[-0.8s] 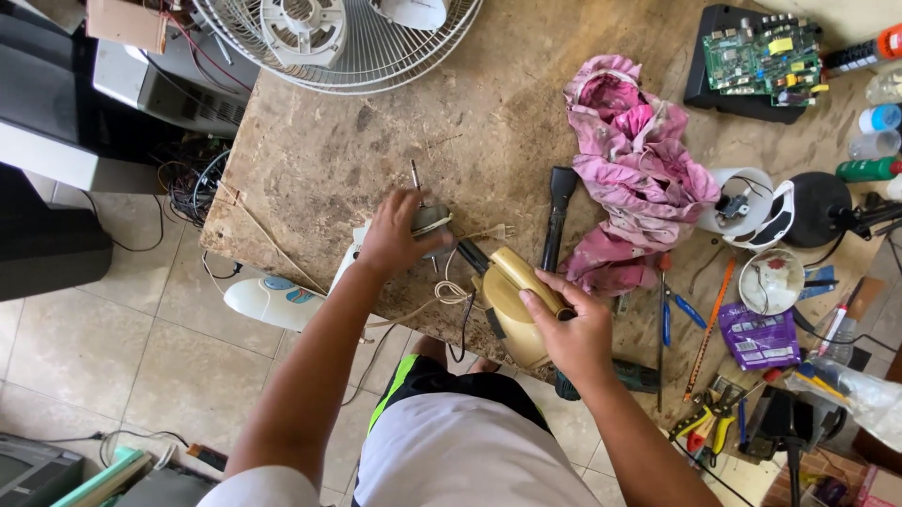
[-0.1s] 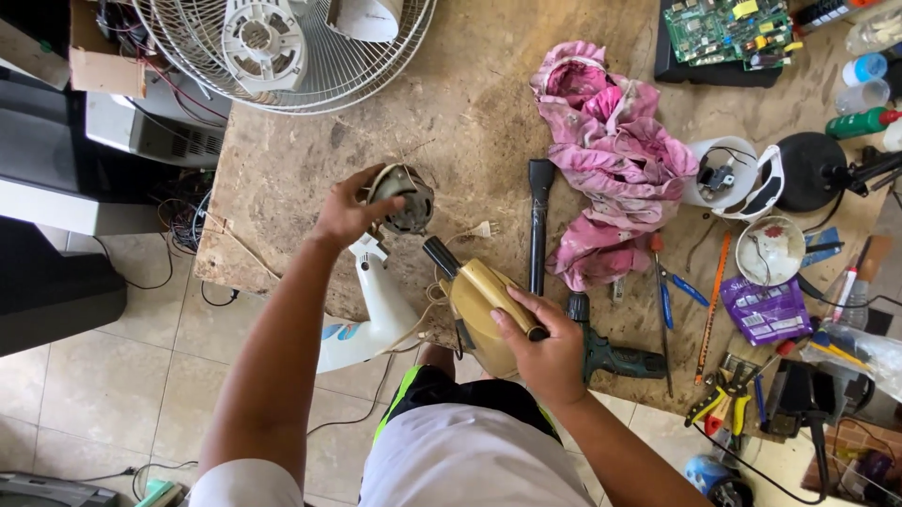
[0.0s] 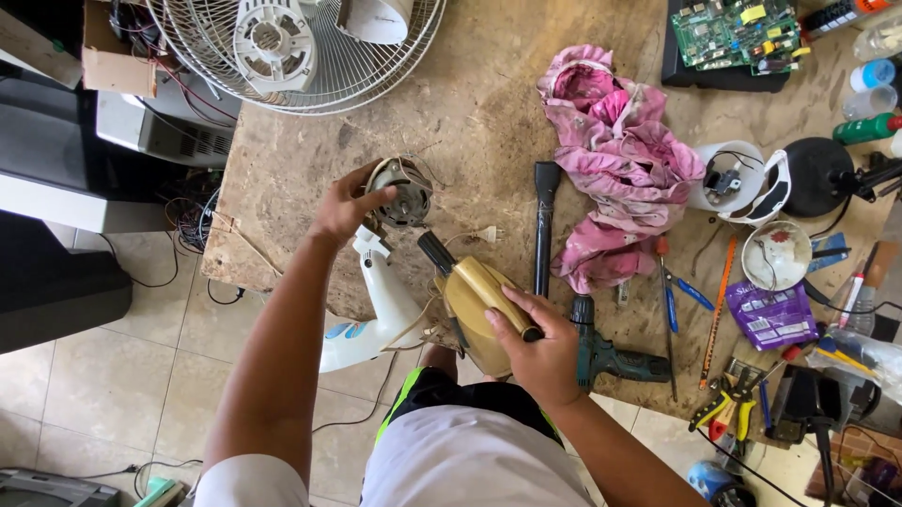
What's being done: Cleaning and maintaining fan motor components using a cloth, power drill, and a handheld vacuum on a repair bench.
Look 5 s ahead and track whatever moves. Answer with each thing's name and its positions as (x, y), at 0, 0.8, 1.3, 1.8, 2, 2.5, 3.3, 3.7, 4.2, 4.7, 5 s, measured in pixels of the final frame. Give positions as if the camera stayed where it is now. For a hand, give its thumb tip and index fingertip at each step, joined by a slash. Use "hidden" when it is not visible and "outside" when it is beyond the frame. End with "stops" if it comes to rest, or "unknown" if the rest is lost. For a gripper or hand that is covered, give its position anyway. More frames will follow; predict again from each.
gold handheld vacuum: (482, 307) (428, 272) (418, 274) (477, 305) (517, 321) (570, 345) (608, 374) (573, 323) (544, 260) (512, 214) (541, 262)
grey metal fan motor: (400, 193) (347, 186) (355, 187) (379, 190) (406, 184) (466, 215) (489, 228) (474, 203) (461, 206) stops
white plastic fan stand: (378, 318) (352, 304) (358, 306) (369, 306) (335, 320) (329, 306) (347, 316) (332, 282) (330, 275) stops
left hand: (397, 193)/(378, 165) (317, 176)/(334, 168) (325, 180)/(340, 177) (376, 192)/(357, 163) (428, 202)/(381, 157) (480, 232)/(467, 187) (512, 253)/(496, 201) (482, 232)/(472, 171) (446, 175)/(447, 159) (454, 162)/(454, 155) (453, 180)/(454, 170)
right hand: (489, 312)/(504, 285) (437, 267)/(451, 239) (420, 269)/(429, 243) (479, 304)/(488, 275) (520, 321)/(531, 292) (585, 349)/(598, 316) (626, 373)/(643, 348) (583, 324)/(603, 300) (545, 250)/(560, 218) (505, 196)/(512, 166) (538, 256)/(546, 223)

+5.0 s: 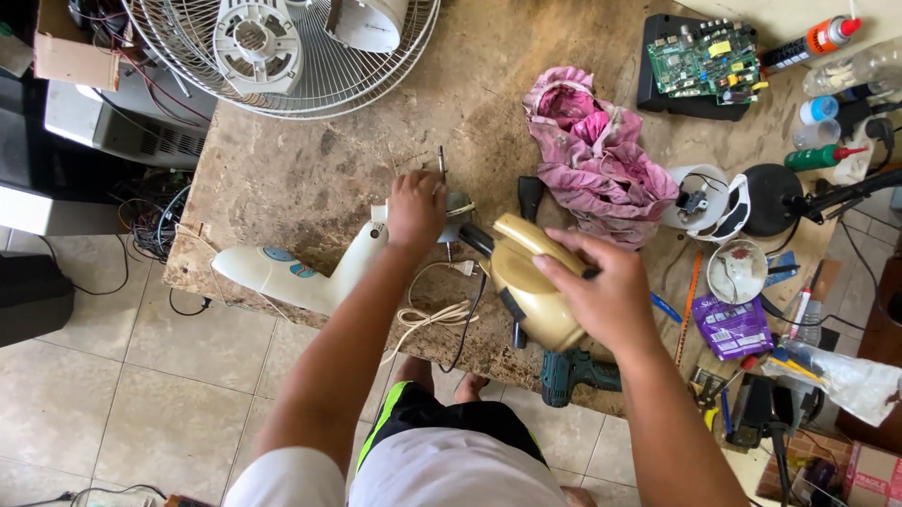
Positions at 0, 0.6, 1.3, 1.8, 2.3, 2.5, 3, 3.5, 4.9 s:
gold handheld vacuum: (537, 279) (529, 336) (529, 337) (546, 374) (516, 341) (518, 340) (522, 378) (500, 393) outside
left hand: (441, 192)/(441, 183) (456, 258)/(445, 258) (447, 263)/(461, 266) (454, 265)/(459, 268) (505, 295)/(494, 291) (498, 292)/(494, 289) (499, 324)/(487, 318) (488, 376)/(471, 350) outside
right hand: (534, 273)/(542, 240) (531, 325)/(543, 299) (532, 330)/(545, 305) (551, 373)/(560, 345) (538, 354)/(540, 319) (525, 375)/(533, 323) (540, 404)/(540, 354) (508, 407)/(506, 371) outside

